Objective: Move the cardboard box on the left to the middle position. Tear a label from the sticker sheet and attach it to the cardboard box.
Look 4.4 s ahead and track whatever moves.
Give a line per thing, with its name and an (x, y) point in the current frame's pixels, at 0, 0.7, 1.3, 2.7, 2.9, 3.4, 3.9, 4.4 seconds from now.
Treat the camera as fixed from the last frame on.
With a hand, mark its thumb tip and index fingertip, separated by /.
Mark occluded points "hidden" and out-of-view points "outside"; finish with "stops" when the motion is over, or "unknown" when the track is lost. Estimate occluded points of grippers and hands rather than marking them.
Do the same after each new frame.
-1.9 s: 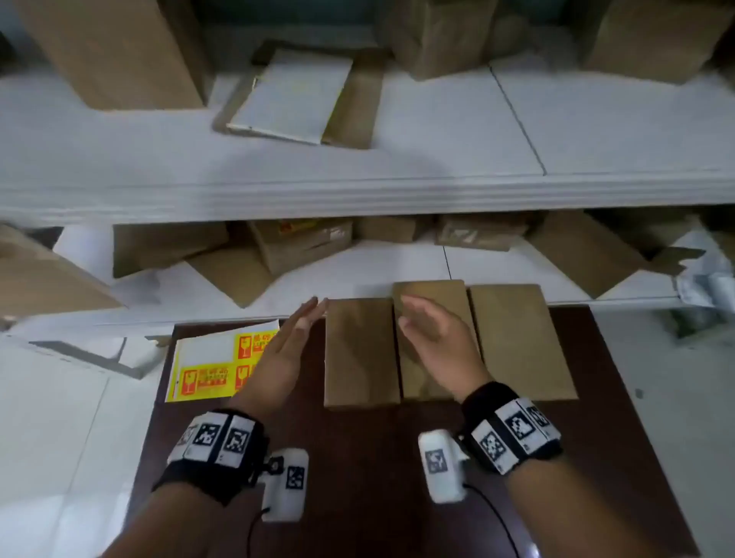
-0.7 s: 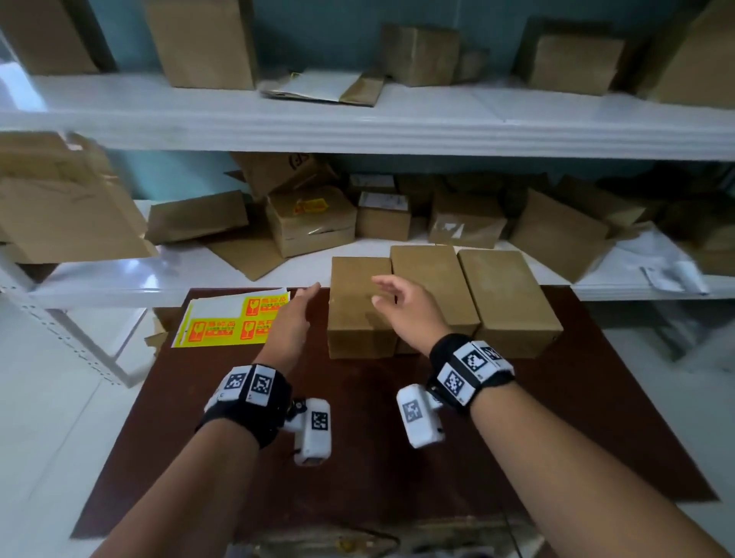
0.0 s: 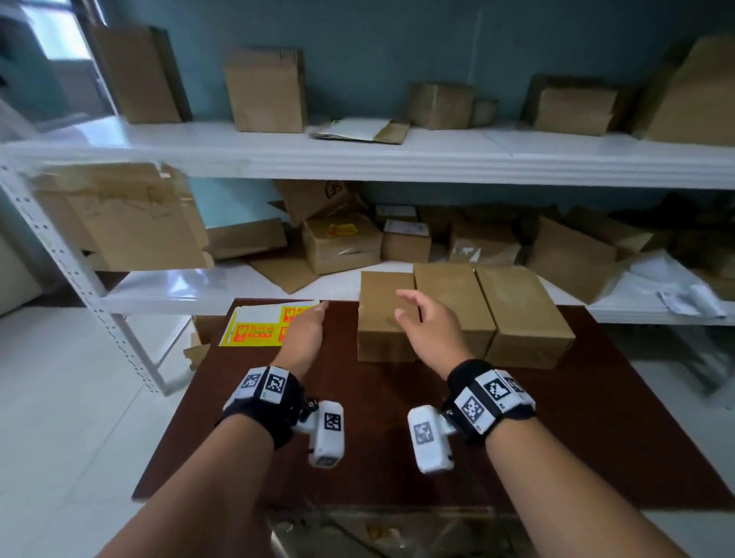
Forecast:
brown cardboard box: (386, 314) (383, 328) (387, 371) (375, 380) stops
yellow sticker sheet: (269, 323) (269, 323) (269, 323) (293, 328) (329, 306) (420, 297) (383, 296) (379, 305)
yellow and red fragile label: (296, 312) (296, 312) (296, 312) (317, 318) (343, 309) (427, 280) (405, 274) (409, 286)
left hand: (327, 303)/(332, 307) (370, 335)/(341, 304) (361, 325)/(359, 333) (334, 346)/(327, 328) (339, 323)/(336, 303) (411, 345)/(429, 326) (361, 289)/(332, 257) (343, 310)/(342, 291)
right hand: (398, 307)/(394, 288) (381, 331)/(376, 325) (392, 360)/(388, 323) (389, 339)/(382, 323) (394, 328)/(387, 316) (417, 300)/(407, 302) (415, 302)/(407, 295) (412, 319)/(407, 311)

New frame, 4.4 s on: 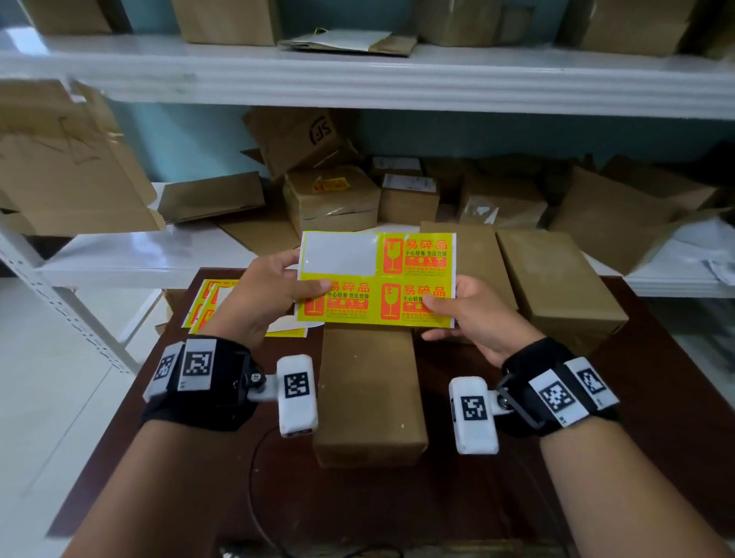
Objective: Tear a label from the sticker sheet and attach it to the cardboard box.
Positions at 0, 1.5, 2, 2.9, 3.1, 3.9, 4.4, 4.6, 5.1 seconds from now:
yellow sticker sheet: (377, 278) (358, 317) (349, 333) (362, 341) (362, 342) (359, 340) (358, 339) stops
yellow and red fragile label: (417, 253) (392, 269) (379, 279) (394, 305) (395, 306) (389, 304) (390, 303) (389, 301) (377, 292)
left hand: (329, 285)/(328, 259) (364, 268)/(364, 275) (359, 285)/(362, 292) (362, 286)/(371, 289) (364, 285)/(372, 289) (359, 285)/(367, 292) (375, 281)/(370, 297) (373, 290)/(366, 302) (372, 292)/(367, 301)
right hand: (421, 297)/(414, 286) (374, 289)/(375, 286) (365, 291)/(369, 287) (368, 282)/(375, 289) (370, 283)/(374, 288) (378, 283)/(378, 289) (380, 281)/(378, 289) (379, 282)/(377, 289) (362, 296)/(372, 301)

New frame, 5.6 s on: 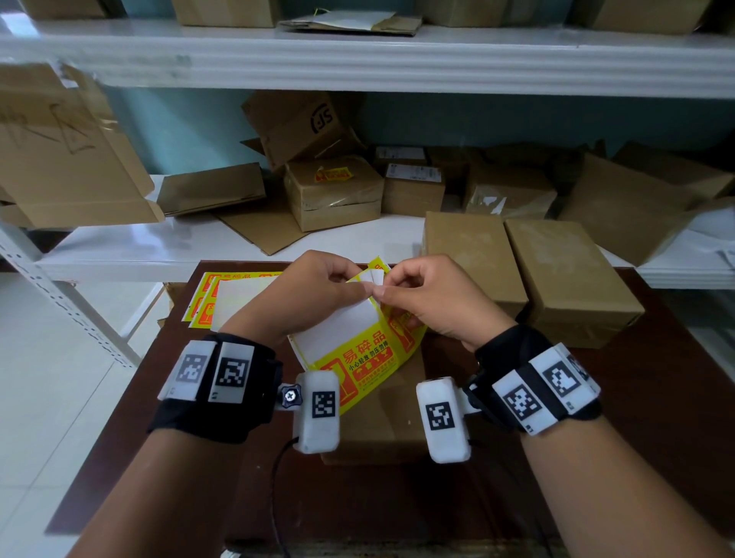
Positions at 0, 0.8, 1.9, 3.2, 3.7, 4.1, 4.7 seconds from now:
yellow sticker sheet: (357, 330) (359, 325) (377, 289) (372, 283) (371, 284) (367, 281) (362, 280)
yellow and red fragile label: (382, 283) (389, 282) (410, 266) stops
left hand: (375, 283)/(372, 293) (371, 296)/(361, 299) (329, 276)/(300, 266) (315, 270)/(314, 274) (325, 265)/(320, 272) (320, 270)/(322, 268) (314, 267)/(319, 257)
right hand: (365, 285)/(380, 297) (377, 290)/(384, 297) (410, 263)/(411, 272) (416, 268)/(415, 273) (417, 270)/(418, 272) (422, 268)/(418, 271) (426, 269)/(421, 273)

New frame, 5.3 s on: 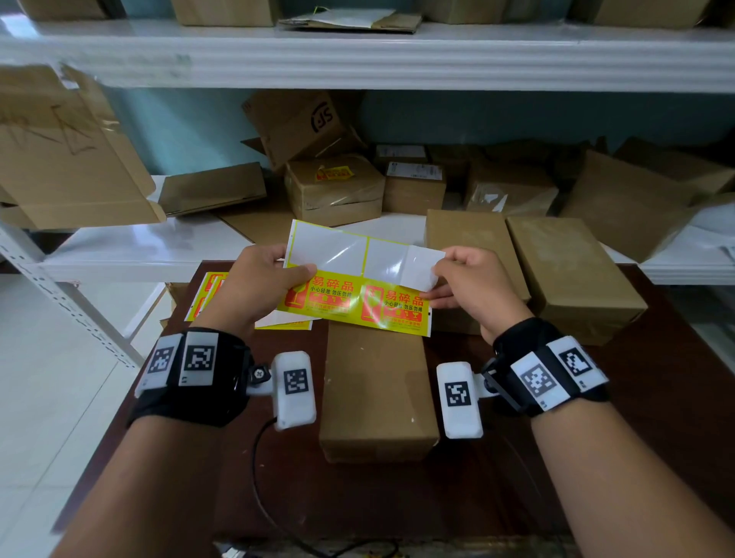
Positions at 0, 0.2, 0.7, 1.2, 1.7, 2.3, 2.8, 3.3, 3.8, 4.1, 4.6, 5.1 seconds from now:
yellow sticker sheet: (361, 277) (361, 277) (363, 277) (360, 272) (353, 267) (344, 264) (335, 264) (325, 261) (308, 252) (291, 261) (304, 313) (304, 313)
yellow and red fragile label: (421, 268) (423, 267) (425, 266) (430, 265) (433, 261) (436, 258) (439, 259) (438, 259) (455, 261) (442, 263) (424, 269) (403, 270)
left hand: (314, 263)/(318, 257) (314, 265)/(318, 257) (315, 266)/(318, 258) (312, 263)/(315, 253) (306, 258)/(308, 252) (296, 253)/(297, 247) (288, 253)/(288, 247) (279, 253)/(281, 247) (264, 249)/(264, 244) (256, 261)/(258, 264) (303, 235)/(318, 234) (388, 267)/(399, 263)
right hand: (440, 271)/(431, 274) (441, 269)/(430, 271) (440, 265)/(424, 258) (448, 265)/(433, 251) (453, 267)/(439, 251) (464, 263)/(451, 248) (469, 262)/(457, 247) (472, 263)/(461, 247) (472, 261)/(466, 242) (459, 262)/(450, 246) (441, 268)/(427, 251) (410, 271)/(401, 256)

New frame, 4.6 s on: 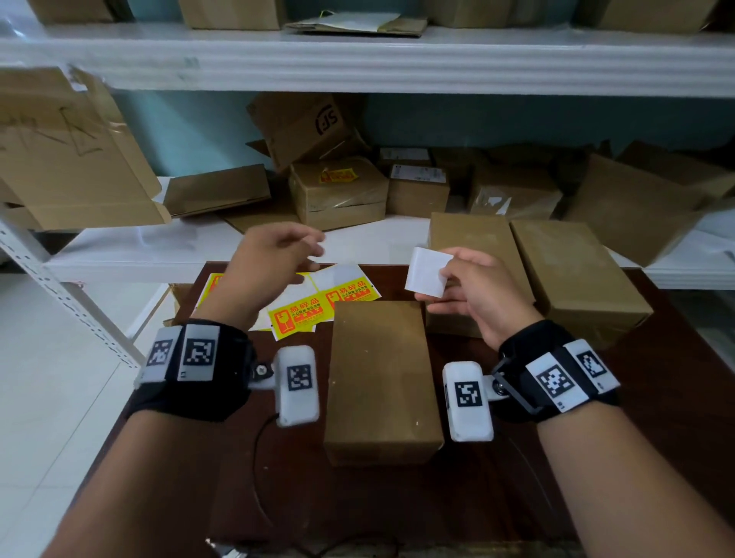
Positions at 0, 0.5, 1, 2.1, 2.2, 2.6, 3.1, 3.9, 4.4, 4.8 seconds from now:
yellow and red fragile label: (428, 272) (408, 273) (385, 274) (388, 276) (389, 276) (389, 277) (384, 284) (379, 302) (379, 324) (379, 327)
left hand: (308, 237)/(323, 236) (393, 270)/(404, 266) (398, 278)/(378, 274) (360, 264)/(366, 274) (359, 266)/(366, 277) (361, 271)/(362, 273) (358, 282)/(355, 275) (352, 304)/(345, 291) (352, 323)/(344, 313) (352, 331)/(344, 318)
right hand: (446, 271)/(432, 254) (415, 274)/(406, 258) (397, 280)/(382, 266) (421, 273)/(416, 259) (423, 274)/(418, 258) (427, 273)/(430, 270) (416, 286)/(407, 272) (411, 314)/(412, 263) (408, 335)/(397, 290) (408, 337)/(398, 297)

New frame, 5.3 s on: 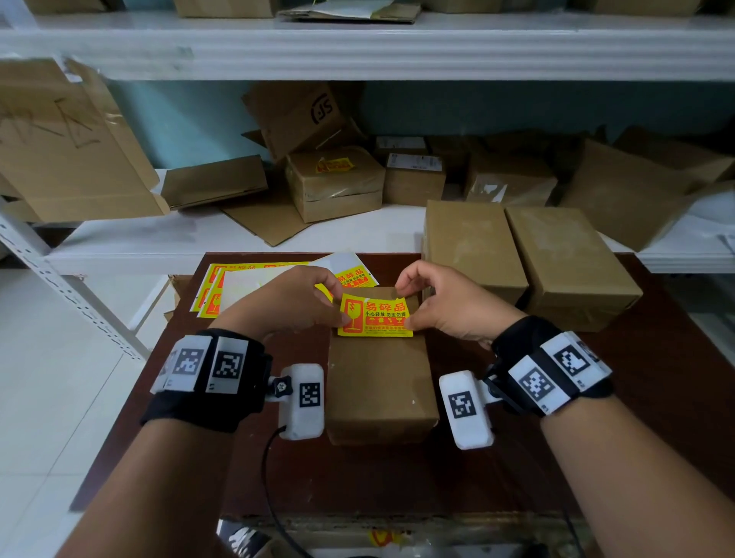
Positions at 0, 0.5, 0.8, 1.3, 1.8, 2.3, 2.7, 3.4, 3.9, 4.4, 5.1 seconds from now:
brown cardboard box: (380, 365) (380, 365) (380, 365) (380, 365) (380, 365) (380, 365) (380, 365) (379, 363) (380, 318) (364, 279) (374, 274)
yellow and red fragile label: (376, 316) (376, 317) (376, 317) (376, 318) (374, 318) (375, 318) (375, 318) (374, 318) (378, 285) (361, 253) (369, 245)
left hand: (351, 319)/(341, 301) (352, 321)/(343, 299) (352, 321)/(343, 299) (352, 321)/(344, 299) (351, 321)/(344, 296) (351, 322)/(345, 295) (350, 321)/(344, 287) (349, 319)/(338, 324) (337, 280)/(351, 267) (367, 263)/(338, 219) (340, 248)/(350, 239)
right hand: (404, 325)/(395, 292) (407, 325)/(399, 293) (406, 326)/(398, 294) (406, 327)/(399, 295) (405, 330)/(397, 296) (404, 329)/(399, 297) (404, 325)/(417, 293) (403, 322)/(415, 301) (408, 285)/(404, 277) (390, 256)/(409, 228) (361, 264)/(403, 224)

